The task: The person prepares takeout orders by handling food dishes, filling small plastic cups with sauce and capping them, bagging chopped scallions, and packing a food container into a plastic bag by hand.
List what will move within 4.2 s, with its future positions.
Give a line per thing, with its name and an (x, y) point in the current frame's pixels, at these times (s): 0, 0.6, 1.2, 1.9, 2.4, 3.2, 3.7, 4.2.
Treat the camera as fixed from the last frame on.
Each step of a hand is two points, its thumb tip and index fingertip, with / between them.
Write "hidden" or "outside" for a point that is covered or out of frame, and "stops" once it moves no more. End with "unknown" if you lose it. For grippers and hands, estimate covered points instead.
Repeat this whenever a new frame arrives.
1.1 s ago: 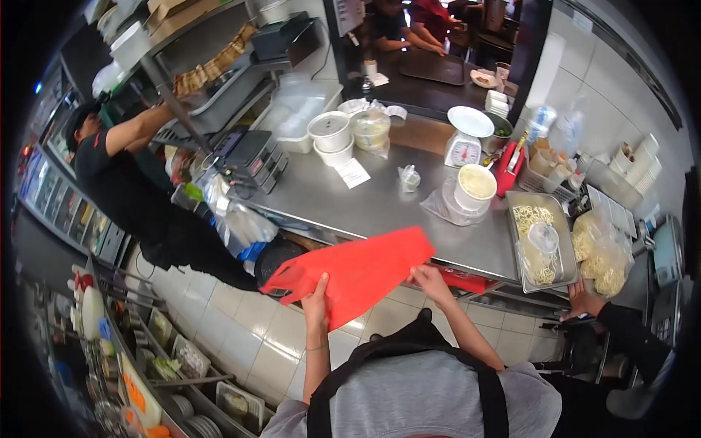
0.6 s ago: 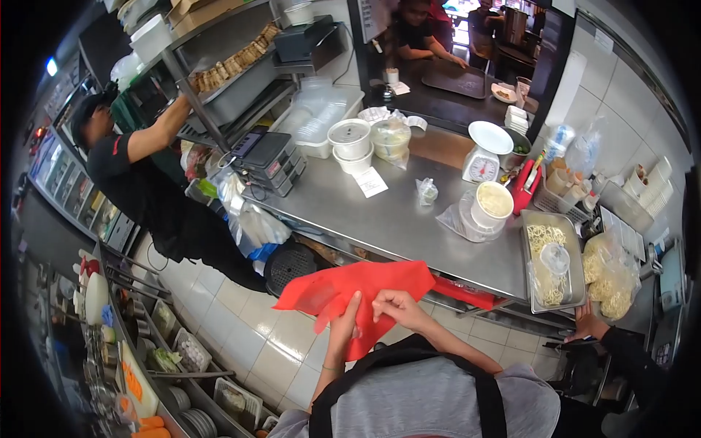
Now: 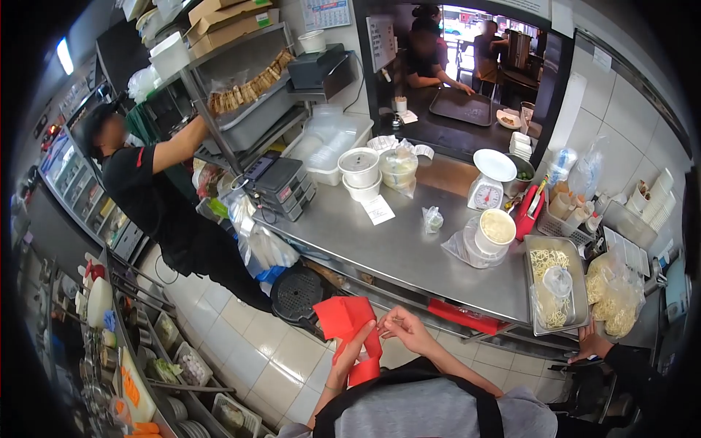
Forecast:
red plastic bag: (350, 331) (355, 326) (377, 298) (387, 313) (403, 334) (437, 283) (440, 272) (436, 266)
white round food container with pale yellow contents: (496, 230) (496, 230) (496, 230) (496, 230) (496, 230) (496, 230) (491, 226) (421, 226)
left hand: (370, 323)/(370, 321) (370, 332)/(369, 329) (355, 320)/(351, 320) (332, 337)/(341, 332) (323, 336)/(335, 326) (382, 290)/(386, 274) (389, 270)/(402, 251) (393, 236)/(408, 222)
right hand: (385, 327)/(385, 325) (377, 334)/(381, 329) (405, 315)/(407, 284) (430, 305)/(424, 288) (457, 334)/(447, 329) (499, 240)/(501, 222) (489, 246)/(485, 207) (422, 246)/(420, 198)

